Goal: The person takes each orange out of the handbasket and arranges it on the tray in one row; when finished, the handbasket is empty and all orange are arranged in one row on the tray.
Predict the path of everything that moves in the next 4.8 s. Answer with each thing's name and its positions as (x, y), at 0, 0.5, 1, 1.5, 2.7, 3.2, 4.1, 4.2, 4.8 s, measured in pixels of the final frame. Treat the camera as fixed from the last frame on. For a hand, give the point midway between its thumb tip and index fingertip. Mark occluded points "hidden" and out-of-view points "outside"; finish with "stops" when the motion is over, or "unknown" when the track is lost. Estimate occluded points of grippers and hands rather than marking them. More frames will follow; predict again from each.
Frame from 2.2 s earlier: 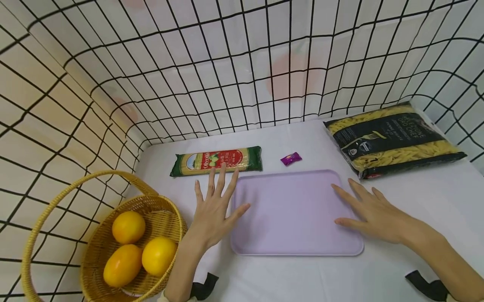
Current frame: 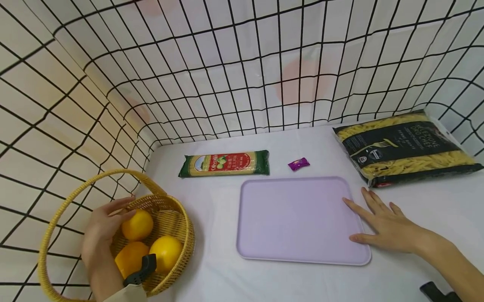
orange: (138, 225) (140, 223) (153, 218) (154, 219) (179, 199) (253, 193) (253, 189) (251, 189) (246, 190)
left hand: (139, 202) (144, 208) (155, 208) (161, 209) (184, 188) (257, 183) (256, 181) (254, 180) (248, 181)

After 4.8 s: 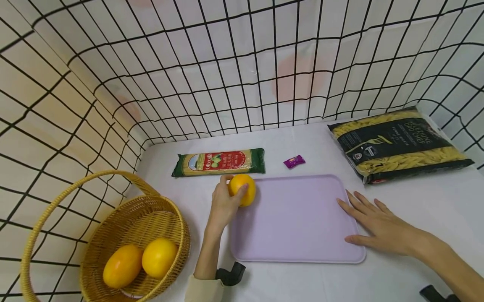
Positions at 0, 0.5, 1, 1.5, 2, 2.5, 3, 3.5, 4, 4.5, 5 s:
orange: (123, 267) (123, 267) (123, 267) (123, 267) (123, 267) (123, 267) (123, 271) (127, 260) (129, 255) (132, 247) (133, 246)
left hand: (243, 180) (240, 180) (240, 184) (234, 183) (176, 183) (132, 211) (134, 233) (134, 240) (139, 236) (142, 230) (143, 230)

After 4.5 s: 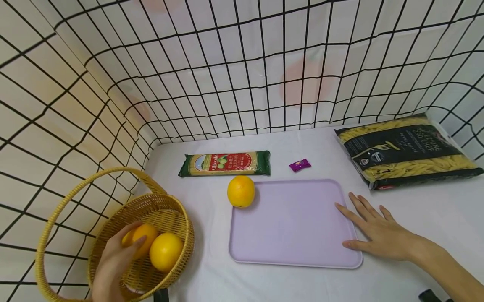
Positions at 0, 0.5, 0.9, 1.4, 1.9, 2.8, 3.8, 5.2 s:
orange: (141, 241) (142, 241) (143, 228) (190, 194) (264, 182) (284, 190) stops
left hand: (148, 227) (149, 227) (147, 215) (194, 187) (268, 177) (289, 184) (285, 183) (286, 181)

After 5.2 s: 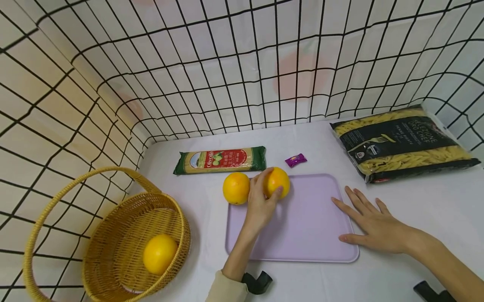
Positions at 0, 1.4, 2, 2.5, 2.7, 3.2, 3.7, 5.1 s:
orange: (160, 253) (160, 253) (160, 253) (160, 253) (158, 257) (156, 255) (159, 250) (156, 219)
left hand: (281, 177) (184, 186) (164, 216) (164, 231) (168, 235) (168, 236) (168, 237) (160, 208)

